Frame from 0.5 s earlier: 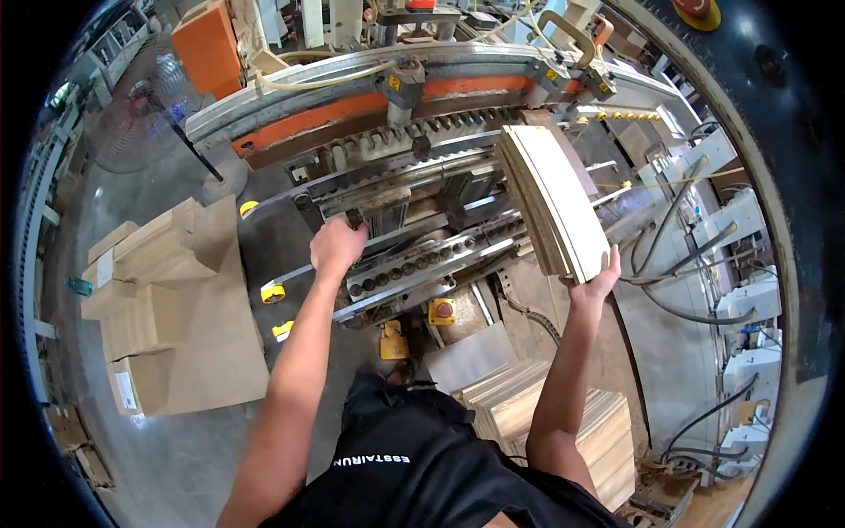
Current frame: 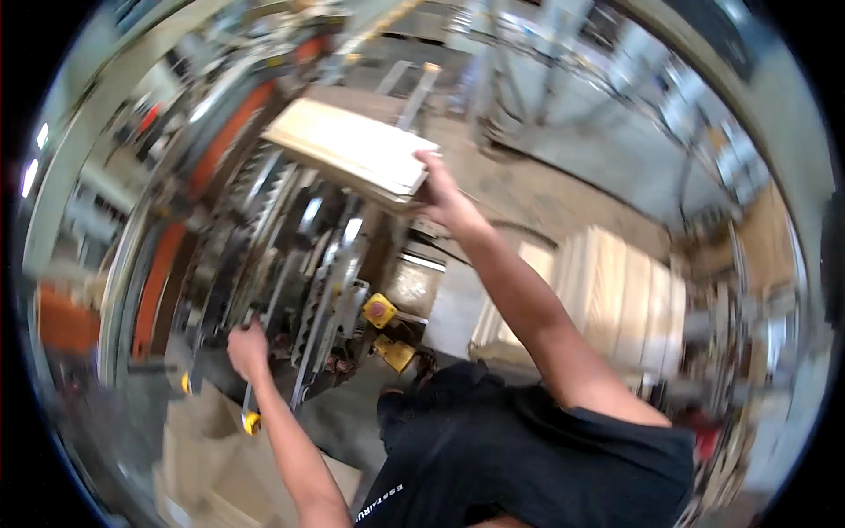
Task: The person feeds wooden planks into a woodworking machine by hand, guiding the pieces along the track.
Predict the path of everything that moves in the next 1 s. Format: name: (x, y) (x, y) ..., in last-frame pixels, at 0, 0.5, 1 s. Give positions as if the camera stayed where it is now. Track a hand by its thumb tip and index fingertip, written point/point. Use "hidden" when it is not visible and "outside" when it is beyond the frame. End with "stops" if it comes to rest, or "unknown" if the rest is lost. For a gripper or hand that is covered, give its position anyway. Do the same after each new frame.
stack of light wooden planks: (351, 149) (369, 212) (479, 314)
left hand: (254, 317)/(248, 330) (306, 311)/(329, 286) (433, 298)/(452, 296)
right hand: (413, 154)/(403, 163) (434, 240)/(438, 235) (521, 374)/(525, 351)

